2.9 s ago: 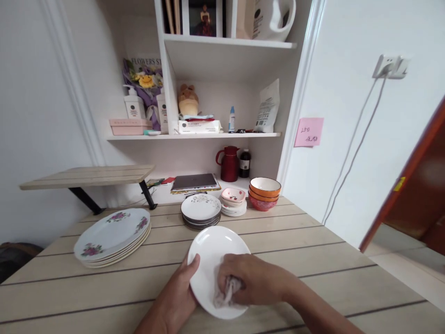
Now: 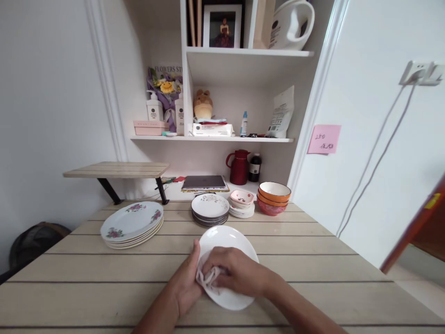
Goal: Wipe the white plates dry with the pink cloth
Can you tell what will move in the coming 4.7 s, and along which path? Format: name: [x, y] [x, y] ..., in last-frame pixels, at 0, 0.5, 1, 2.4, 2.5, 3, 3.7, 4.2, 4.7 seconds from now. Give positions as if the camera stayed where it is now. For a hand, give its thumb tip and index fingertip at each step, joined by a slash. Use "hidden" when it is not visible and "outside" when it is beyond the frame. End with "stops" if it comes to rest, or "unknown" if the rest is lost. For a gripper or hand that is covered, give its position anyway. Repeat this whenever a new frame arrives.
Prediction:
plain white plate: [228, 267] [229, 267] [231, 274] [229, 269] [230, 269] [231, 266] [220, 255] [225, 262] [226, 264]
pink cloth: [209, 276] [240, 245] [215, 264] [252, 269] [246, 250] [217, 238] [234, 276] [234, 248] [207, 253]
left hand: [205, 241]/[224, 249] [209, 243]/[214, 240] [203, 239]/[226, 247] [208, 245]/[216, 244] [210, 245]/[217, 243] [212, 246]/[219, 239] [205, 245]/[206, 234] [206, 245]/[211, 239] [192, 239]/[218, 240]
right hand: [218, 287]/[203, 280] [249, 247]/[237, 241] [224, 268]/[210, 265] [263, 272]/[247, 268] [254, 255]/[242, 249] [222, 248]/[210, 239] [243, 283]/[231, 282] [242, 252]/[232, 246] [214, 258]/[201, 251]

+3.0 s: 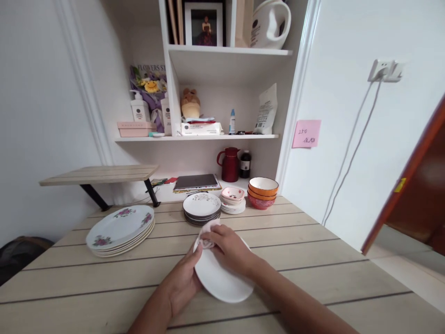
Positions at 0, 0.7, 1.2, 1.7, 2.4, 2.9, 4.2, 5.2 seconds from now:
plain white plate: [223, 263] [212, 253] [217, 259] [218, 261] [218, 266] [222, 270] [219, 268] [218, 268]
pink cloth: [209, 237] [226, 272] [226, 244] [199, 252] [230, 281] [218, 234] [237, 282] [230, 284]
left hand: [203, 244]/[211, 237] [196, 245]/[198, 233] [198, 245]/[203, 238] [184, 239]/[211, 238] [190, 240]/[213, 241] [199, 243]/[212, 241] [195, 241]/[213, 243] [190, 238]/[214, 241]
right hand: [214, 245]/[202, 238] [235, 277]/[223, 278] [234, 247]/[224, 243] [206, 256]/[193, 251] [237, 295]/[224, 288] [221, 238]/[214, 234] [247, 294]/[234, 285] [237, 300]/[224, 291]

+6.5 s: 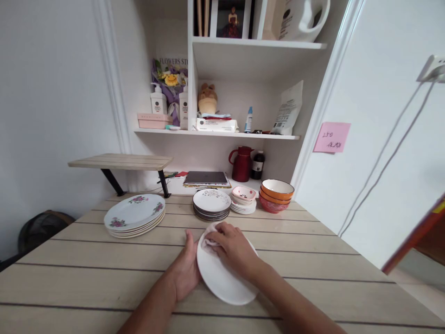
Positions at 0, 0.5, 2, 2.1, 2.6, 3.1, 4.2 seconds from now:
pink cloth: [211, 239] [245, 280] [232, 238] [232, 239] [224, 240] [228, 254] [227, 246]
left hand: [196, 230]/[220, 232] [199, 231]/[224, 238] [211, 243]/[213, 231] [211, 241]/[213, 230] [210, 241]/[213, 234] [209, 241]/[214, 232] [219, 257]/[223, 232]
right hand: [216, 246]/[205, 239] [253, 291]/[239, 281] [238, 243]/[225, 231] [237, 246]/[225, 232] [251, 220]/[249, 208] [240, 249]/[228, 244] [236, 231]/[225, 236]

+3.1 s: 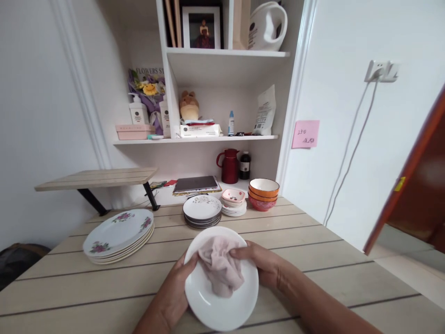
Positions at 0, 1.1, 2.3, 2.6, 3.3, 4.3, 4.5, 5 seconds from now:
plain white plate: [222, 276] [220, 267] [221, 274] [223, 273] [221, 270] [237, 229] [234, 226] [226, 245]
pink cloth: [221, 264] [220, 257] [183, 249] [183, 251] [182, 242] [202, 235] [202, 235] [188, 240]
left hand: [201, 254]/[206, 242] [213, 269]/[214, 242] [178, 239]/[183, 230] [180, 239]/[180, 227] [194, 242]/[197, 235] [217, 228]/[215, 224] [221, 228]/[218, 223] [205, 234]/[200, 225]
right hand: [233, 257]/[221, 253] [227, 239]/[218, 245] [228, 246]/[219, 248] [230, 247]/[222, 247] [229, 243]/[221, 240] [251, 218]/[246, 216] [251, 219]/[245, 216] [248, 236]/[235, 209]

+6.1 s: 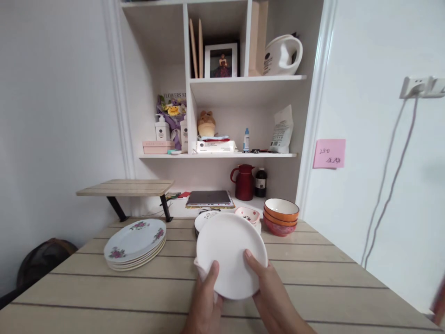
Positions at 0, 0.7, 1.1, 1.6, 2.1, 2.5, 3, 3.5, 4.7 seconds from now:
plain white plate: [232, 255] [244, 288] [240, 257] [242, 278] [239, 283] [246, 258] [251, 250] [242, 260] [238, 273]
pink cloth: [200, 270] [200, 263] [205, 266] [201, 267] [199, 263] [210, 269] [213, 272] [214, 287] [209, 279]
left hand: [219, 261]/[213, 250] [219, 265]/[212, 245] [227, 266]/[226, 260] [218, 267]/[220, 259] [216, 264]/[212, 248] [228, 272]/[216, 252] [208, 258]/[214, 247] [221, 270]/[221, 256] [216, 277]/[218, 263]
right hand: [249, 247]/[242, 243] [254, 257]/[246, 242] [261, 244]/[262, 235] [261, 259]/[252, 238] [249, 260]/[242, 254] [261, 245]/[256, 242] [267, 240]/[261, 236] [257, 249]/[250, 243] [255, 268]/[241, 266]

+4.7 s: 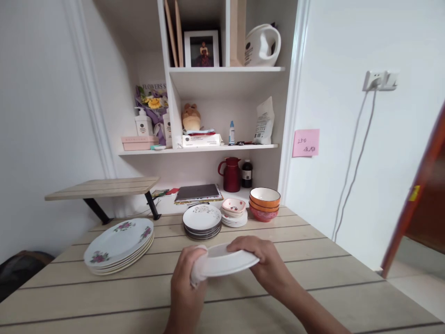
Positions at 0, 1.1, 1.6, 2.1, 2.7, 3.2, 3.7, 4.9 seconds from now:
plain white plate: [225, 261] [225, 249] [230, 262] [222, 254] [221, 242] [229, 263] [221, 257] [227, 259]
pink cloth: [197, 270] [197, 270] [199, 270] [187, 265] [200, 276] [201, 269] [188, 260] [203, 274]
left hand: [204, 268]/[206, 254] [208, 256]/[205, 251] [205, 264]/[206, 254] [197, 250]/[198, 247] [209, 256]/[206, 251] [204, 270]/[210, 255] [201, 254]/[197, 249] [205, 267]/[212, 254]
right hand: [240, 254]/[227, 254] [245, 241]/[242, 217] [239, 255]/[234, 258] [236, 242]/[227, 238] [237, 240]/[234, 222] [243, 250]/[229, 241] [231, 256]/[232, 265] [246, 249]/[230, 239]

